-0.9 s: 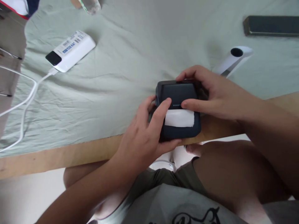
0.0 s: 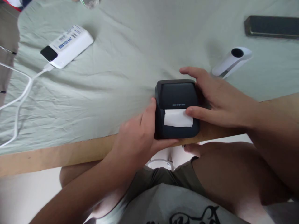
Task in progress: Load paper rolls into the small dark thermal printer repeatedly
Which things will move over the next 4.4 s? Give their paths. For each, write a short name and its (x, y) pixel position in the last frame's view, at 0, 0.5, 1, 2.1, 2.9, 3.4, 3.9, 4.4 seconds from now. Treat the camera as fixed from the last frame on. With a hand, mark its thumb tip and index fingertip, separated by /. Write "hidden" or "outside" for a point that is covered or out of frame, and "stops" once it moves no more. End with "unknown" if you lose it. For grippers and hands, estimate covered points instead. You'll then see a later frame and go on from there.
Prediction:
white paper roll with narrow core: (178, 117) (178, 117) (178, 117) hidden (205, 86) stops
white paper roll with wide core: (230, 63) (230, 63) (230, 63) (230, 63) (230, 63) (233, 62) (199, 78) (182, 84)
left hand: (178, 139)/(158, 98) (176, 133)/(155, 94) (176, 134)/(160, 92) (167, 136)/(158, 90) (181, 136)/(163, 90) (180, 134)/(163, 90) (181, 136)/(164, 90) (185, 142)/(160, 92)
right hand: (180, 112)/(172, 74) (182, 104)/(181, 68) (191, 71)/(206, 70) unknown

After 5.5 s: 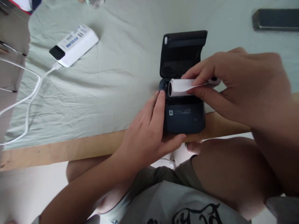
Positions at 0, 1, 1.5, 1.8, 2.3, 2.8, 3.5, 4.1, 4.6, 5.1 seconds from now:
white paper roll with wide core: (189, 86) (183, 102) (185, 114) (185, 114) (185, 114) (185, 114) (185, 114) (180, 96) hidden hidden
left hand: (186, 136)/(167, 89) (180, 133)/(182, 114) (183, 135)/(178, 98) (183, 136)/(173, 96) (181, 133)/(172, 95) (179, 132)/(164, 92) (183, 132)/(167, 91) (183, 134)/(167, 90) (186, 136)/(168, 92) (179, 130)/(166, 90)
right hand: (188, 88)/(188, 90) (197, 72)/(197, 46) (187, 87)/(227, 103) (184, 94)/(210, 103) (190, 101)/(214, 115) (178, 103)/(198, 113) (193, 93)/(197, 94) (182, 93)/(184, 89) unknown

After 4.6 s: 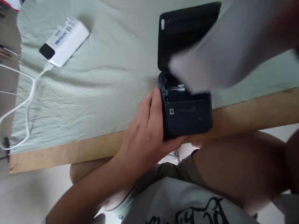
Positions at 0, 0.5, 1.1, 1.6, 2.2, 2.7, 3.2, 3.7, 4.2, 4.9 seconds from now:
white paper roll with narrow core: (218, 71) (218, 71) (218, 70) (216, 68) (187, 72) (185, 71) (183, 96) (183, 97) (185, 109) (185, 109)
left hand: (189, 135)/(167, 88) (181, 128)/(165, 85) (180, 128)/(165, 83) (185, 131)/(165, 87) (186, 133)/(165, 86) (187, 134)/(165, 87) (180, 129)/(183, 92) (177, 130)/(183, 115) (180, 131)/(180, 103) (186, 131)/(171, 88)

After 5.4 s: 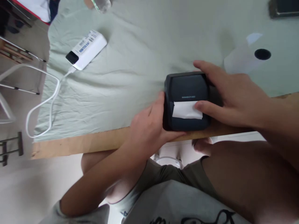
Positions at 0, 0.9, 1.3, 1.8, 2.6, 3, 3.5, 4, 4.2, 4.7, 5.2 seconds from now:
white paper roll with narrow core: (187, 110) (187, 94) (235, 28) (257, 38) (278, 47) stops
white paper roll with wide core: (246, 58) (246, 58) (246, 58) (246, 58) (226, 77) (218, 80) (219, 87) (236, 62) (197, 76) (184, 94) (188, 98)
left hand: (188, 131)/(166, 91) (190, 135)/(168, 92) (194, 137)/(169, 91) (192, 134)/(169, 91) (191, 133)/(169, 89) (191, 133)/(169, 88) (193, 134)/(168, 91) (193, 133)/(170, 90) (194, 133)/(168, 91) (192, 134)/(182, 96) (185, 131)/(185, 114)
right hand: (191, 104)/(185, 65) (183, 91)/(184, 83) (221, 44)/(205, 33) unknown

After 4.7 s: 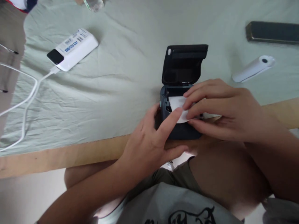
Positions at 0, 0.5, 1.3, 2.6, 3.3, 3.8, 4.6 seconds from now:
white paper roll with wide core: (181, 108) (184, 109) (185, 121) stops
left hand: (187, 144)/(178, 108) (180, 139)/(180, 123) (181, 140)/(175, 108) (176, 136)/(158, 100) unknown
right hand: (186, 118)/(188, 122) (200, 91)/(211, 77) (189, 106)/(184, 87) (188, 123)/(178, 80) (207, 104)/(194, 80) (217, 97)/(198, 80) (214, 98)/(196, 84)

